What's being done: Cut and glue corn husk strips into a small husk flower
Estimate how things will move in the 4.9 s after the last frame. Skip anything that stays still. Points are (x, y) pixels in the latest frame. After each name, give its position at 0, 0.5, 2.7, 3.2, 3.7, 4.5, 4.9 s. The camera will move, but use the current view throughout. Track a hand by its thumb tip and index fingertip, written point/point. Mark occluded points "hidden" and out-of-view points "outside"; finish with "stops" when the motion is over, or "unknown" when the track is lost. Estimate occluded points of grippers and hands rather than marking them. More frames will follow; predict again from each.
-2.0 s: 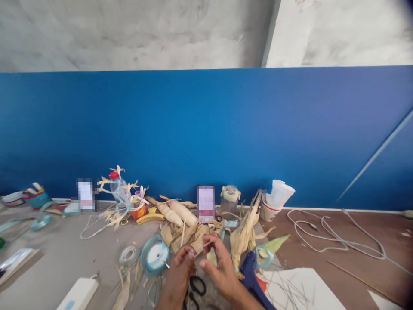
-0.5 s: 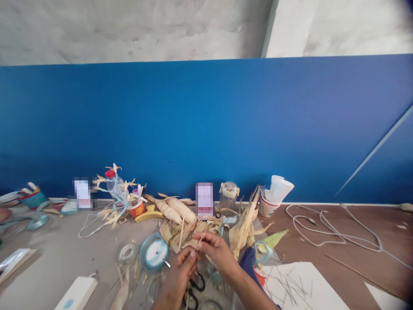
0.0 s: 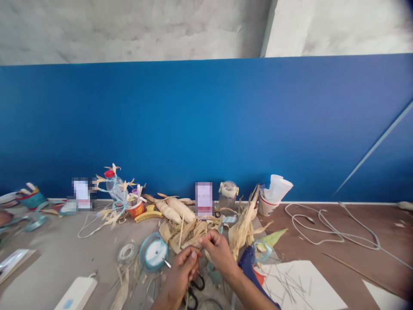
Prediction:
thin corn husk strip: (201, 248) (201, 249) (193, 252) (195, 250) (195, 249) (198, 248) (193, 246)
left hand: (197, 250)/(201, 259) (202, 254)/(202, 258) (179, 240)/(185, 238) unknown
right hand: (200, 237)/(208, 246) (202, 237)/(211, 246) (198, 242)/(199, 245) (199, 242)/(199, 246) (196, 244)/(196, 250) (202, 234)/(201, 243) (196, 246)/(194, 239)

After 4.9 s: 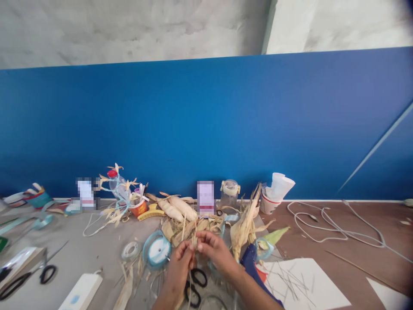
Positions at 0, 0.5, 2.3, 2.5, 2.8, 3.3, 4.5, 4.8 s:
right hand: (198, 243)/(196, 237) (194, 248)/(198, 256) (197, 253)/(197, 253) (203, 257)/(200, 258) (204, 249)/(202, 254) (199, 242)/(203, 249) (200, 246)/(198, 252) (200, 244)/(202, 251)

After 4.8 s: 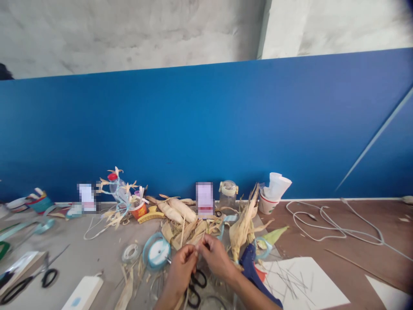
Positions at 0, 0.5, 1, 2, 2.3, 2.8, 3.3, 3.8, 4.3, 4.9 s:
thin corn husk strip: (197, 247) (198, 246) (199, 248) (196, 248) (196, 247) (198, 246) (198, 247) (198, 244) (198, 245) (187, 252)
left hand: (200, 248)/(198, 259) (196, 245)/(198, 257) (202, 254)/(198, 256) (196, 244)/(196, 263) (189, 243)/(192, 253) (198, 250)/(199, 253) (197, 246)/(198, 261) (197, 249)/(196, 247) (199, 249)/(198, 250) (184, 240)/(183, 241)
right hand: (200, 245)/(201, 252) (200, 242)/(202, 249) (200, 242)/(202, 249) (197, 243)/(199, 251) (198, 241)/(202, 250) (198, 242)/(201, 251) (196, 242)/(199, 252) (198, 241)/(202, 250) (196, 241)/(199, 251) (197, 271)/(195, 266)

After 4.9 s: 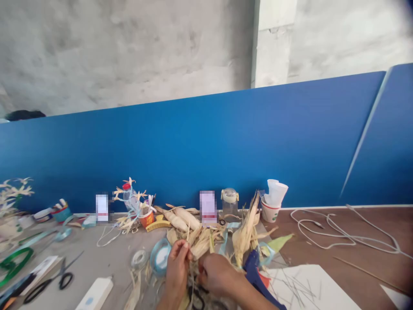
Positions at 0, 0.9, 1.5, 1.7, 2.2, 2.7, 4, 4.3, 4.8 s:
black-handled scissors: (197, 294) (198, 285) (208, 274) (212, 265) (210, 252) (200, 256) (200, 267) (200, 269) (206, 275)
thin corn husk strip: (191, 255) (193, 251) (191, 253) (190, 251) (189, 245) (189, 247) (193, 248) (195, 251) (197, 253)
left hand: (189, 243)/(188, 245) (191, 244)/(190, 247) (189, 243)/(188, 247) (188, 242)/(186, 244) (187, 243)/(184, 244) (189, 243)/(186, 243) (191, 243)/(191, 247) (194, 245)/(194, 251) (197, 246)/(197, 253)
right hand: (201, 276)/(200, 272) (203, 283)/(197, 266) (216, 281)/(210, 270) (221, 271)/(215, 261) (212, 265)/(210, 261) (203, 266)/(201, 268) (205, 273)/(202, 258) (205, 278)/(202, 264) (205, 269)/(205, 273)

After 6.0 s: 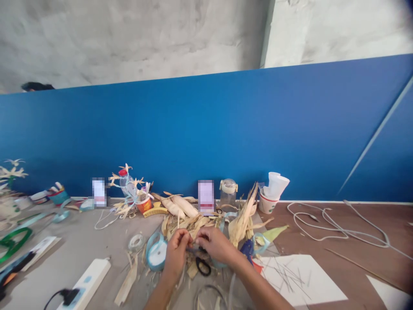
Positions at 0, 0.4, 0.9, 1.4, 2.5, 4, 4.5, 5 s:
black-handled scissors: (201, 263) (201, 263) (201, 263) (201, 263) (201, 263) (200, 240) (193, 243) (189, 247)
broad corn husk piece: (192, 270) (192, 261) (192, 250) (191, 241) (197, 228) (180, 222) stops
left hand: (190, 233)/(190, 236) (184, 229)/(185, 233) (181, 229)/(182, 233) (182, 229)/(182, 232) (193, 235)/(193, 238) (179, 230)/(178, 231) (179, 229)/(178, 231) (182, 230)/(181, 232)
right hand: (199, 242)/(195, 246) (194, 272)/(192, 267) (194, 268)/(192, 266) (193, 241)/(195, 243) (197, 230)/(202, 236) (204, 244)/(199, 237) (189, 240)/(188, 235) (184, 246)/(183, 244)

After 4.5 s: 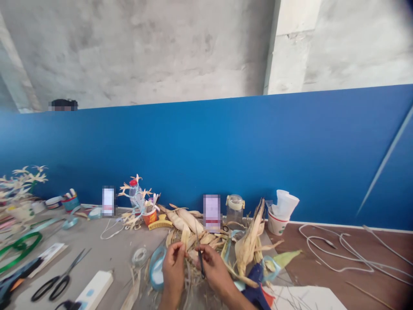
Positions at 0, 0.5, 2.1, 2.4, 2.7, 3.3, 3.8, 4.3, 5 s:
black-handled scissors: (201, 259) (196, 263) (194, 268) (193, 274) (194, 280) (197, 271) (195, 275) stops
broad corn husk piece: (186, 237) (188, 238) hidden (177, 246) (178, 250) (181, 245) (180, 246) (181, 247) (183, 248)
right hand: (194, 257)/(193, 251) (190, 264)/(188, 262) (192, 276)/(190, 274) (193, 284)/(191, 284) (196, 290)/(196, 293) (197, 282)/(195, 285) (195, 287)/(195, 289) stops

